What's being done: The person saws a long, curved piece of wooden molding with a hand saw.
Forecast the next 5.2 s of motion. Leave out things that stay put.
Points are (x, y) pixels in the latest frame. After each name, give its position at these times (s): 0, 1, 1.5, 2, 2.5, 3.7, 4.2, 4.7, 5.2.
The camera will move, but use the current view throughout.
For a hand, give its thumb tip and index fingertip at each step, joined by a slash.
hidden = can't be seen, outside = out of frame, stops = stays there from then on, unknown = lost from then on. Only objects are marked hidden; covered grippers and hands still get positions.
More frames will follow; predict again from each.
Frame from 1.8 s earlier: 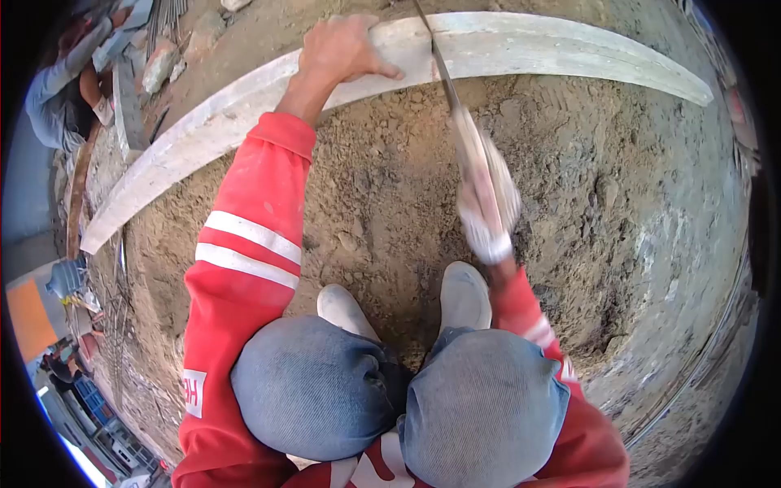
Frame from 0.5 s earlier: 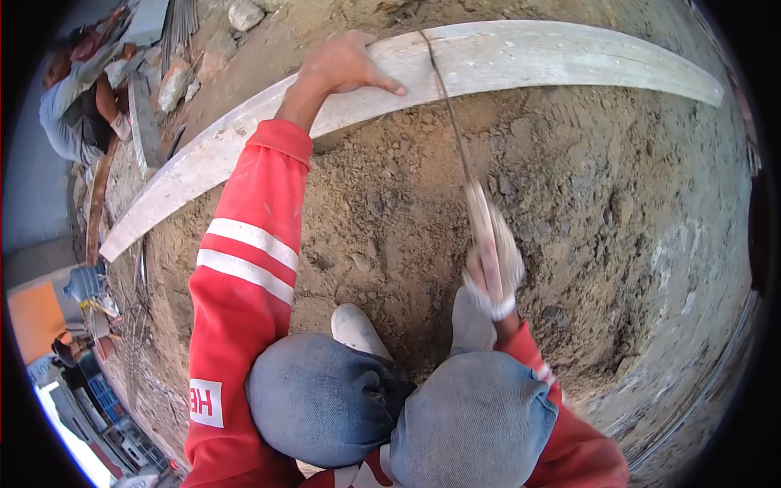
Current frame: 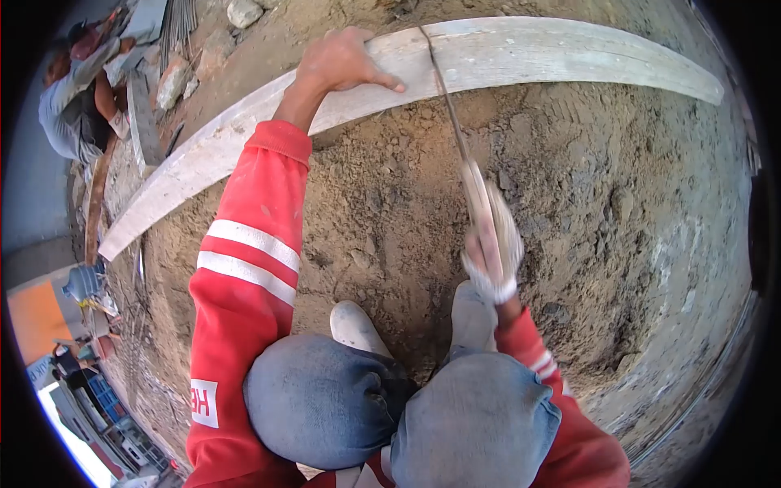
hand saw with wooden handle: (471, 177) (443, 72) (438, 54) (445, 75) (453, 109) (558, 255) (443, 208) (519, 266) (486, 236)
left hand: (396, 88)/(372, 51) (403, 99)/(371, 61) (402, 94)/(370, 59) (404, 98)/(374, 54) (405, 99)/(373, 56) (405, 96)/(372, 45) (400, 106)/(375, 47) stops
right hand: (468, 232)/(480, 184) (450, 153)/(459, 105) (448, 122)/(453, 78) (453, 158)/(462, 110) (453, 185)/(471, 143) (543, 345)/(560, 316) (468, 280)/(466, 241) (498, 326)/(509, 305) (477, 305)/(491, 267)

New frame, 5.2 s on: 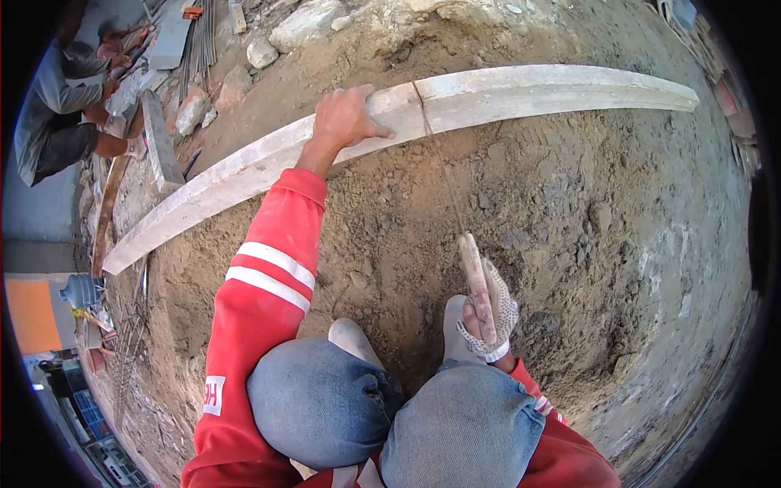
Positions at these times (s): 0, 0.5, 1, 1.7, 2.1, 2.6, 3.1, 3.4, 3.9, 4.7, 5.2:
hand saw with wooden handle: (467, 244) (432, 119) (436, 135) (425, 102) (443, 156) (462, 231) (468, 225) (429, 113) (421, 95) (465, 227) (455, 195)
right hand: (463, 306)/(473, 271) (432, 192)/(446, 142) (444, 202)/(451, 157) (429, 165)/(438, 125) (450, 225)/(455, 181) (461, 275)/(466, 229) (463, 267)/(471, 225) (435, 184)/(445, 144) (427, 158)/(433, 115) (464, 248)/(469, 216) (450, 242)/(458, 200)

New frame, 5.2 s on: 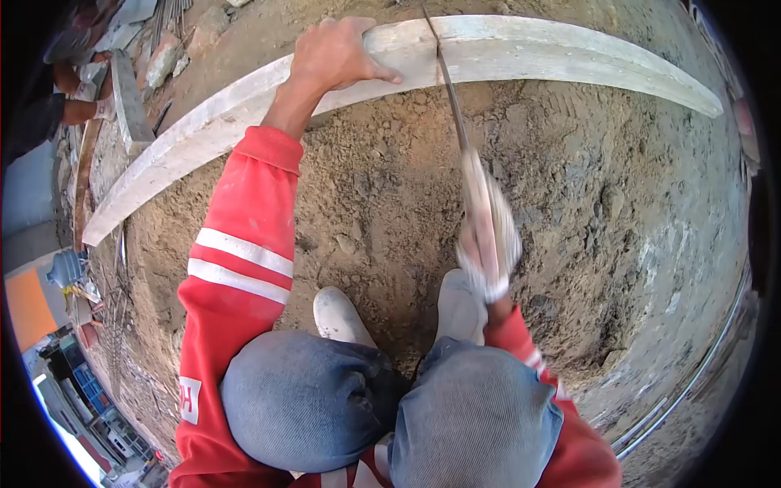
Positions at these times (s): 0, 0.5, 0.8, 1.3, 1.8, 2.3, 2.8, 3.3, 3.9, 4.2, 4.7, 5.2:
hand saw with wooden handle: (471, 165) (446, 42) (483, 223) (470, 155) (461, 111) (449, 71) (442, 44) (439, 30) (439, 28) (478, 195) (476, 206) (458, 97)
right hand: (459, 219)/(476, 172) (436, 115)/(460, 57) (470, 273)/(489, 229) (463, 210)/(477, 164) (453, 188)/(473, 140) (445, 144)/(463, 106) (440, 118)/(457, 68) (443, 108)/(461, 67) (439, 108)/(459, 47) (475, 223)/(481, 185) (465, 242)/(476, 196) (456, 178)/(473, 130)

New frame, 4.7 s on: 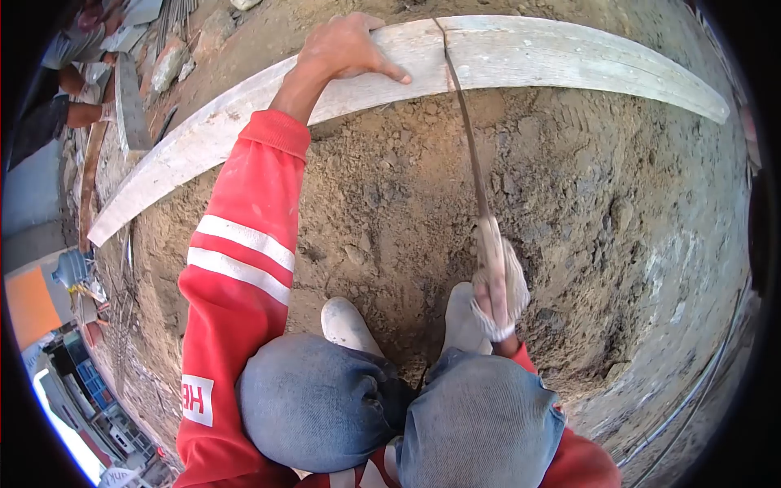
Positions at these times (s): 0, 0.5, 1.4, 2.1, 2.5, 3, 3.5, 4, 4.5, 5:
hand saw with wooden handle: (487, 224) (471, 113) (465, 64) (468, 89) (455, 53) (460, 82) (473, 131) (491, 227) (487, 210) (458, 64)
left hand: (402, 83)/(377, 26) (406, 91)/(377, 38) (406, 86)/(382, 33) (402, 81)/(378, 39) (406, 85)/(380, 41) (406, 86)/(378, 34) (404, 90)/(377, 35) (400, 86)/(377, 31) (401, 86)/(373, 29) (409, 94)/(376, 45)
right hand: (475, 260)/(487, 214) (467, 196)/(486, 147) (461, 150)/(485, 97) (463, 172)/(485, 119) (456, 150)/(475, 99) (459, 163)/(474, 121) (469, 200)/(486, 158) (482, 261)/(493, 209) (476, 255)/(490, 208) (457, 125)/(471, 82)

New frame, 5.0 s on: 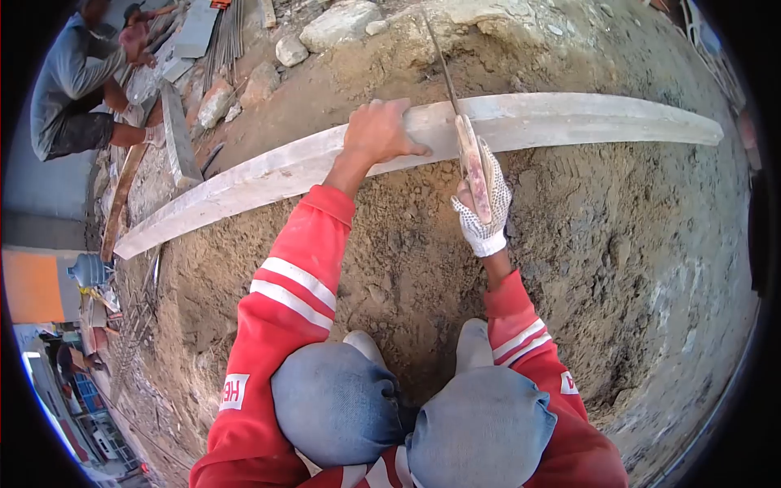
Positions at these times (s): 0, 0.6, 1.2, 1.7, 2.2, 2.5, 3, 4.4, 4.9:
hand saw with wooden handle: (464, 129) (472, 158) (467, 134) (474, 183) (486, 232) (468, 145) (464, 123) (478, 198) (491, 241)
right hand: (464, 178)/(474, 143) (475, 213)/(486, 178) (471, 201)/(482, 159) (474, 243)/(483, 200) (478, 274)/(488, 232) (468, 215)/(484, 169) (461, 189)/(476, 150) (482, 258)/(489, 224) (491, 277)/(494, 239)

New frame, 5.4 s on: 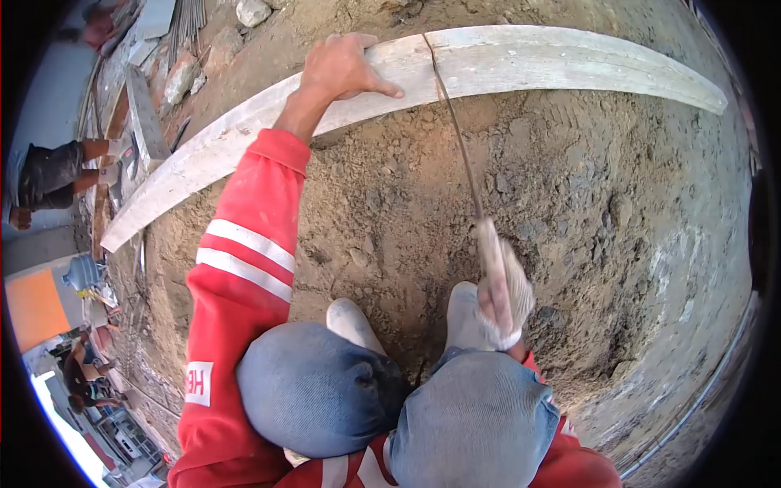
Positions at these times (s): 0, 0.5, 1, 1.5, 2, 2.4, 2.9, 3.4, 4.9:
hand saw with wooden handle: (484, 227) (479, 211) (480, 223) (479, 221) (476, 217) (463, 165) (448, 90) (448, 89) (442, 77)
right hand: (472, 265)/(484, 217) (468, 244)/(482, 204) (474, 269)/(485, 218) (464, 257)/(477, 211) (467, 266)/(478, 218) (464, 236)/(476, 189) (454, 172)/(464, 122) (455, 165)/(466, 116) (442, 151)/(456, 101)

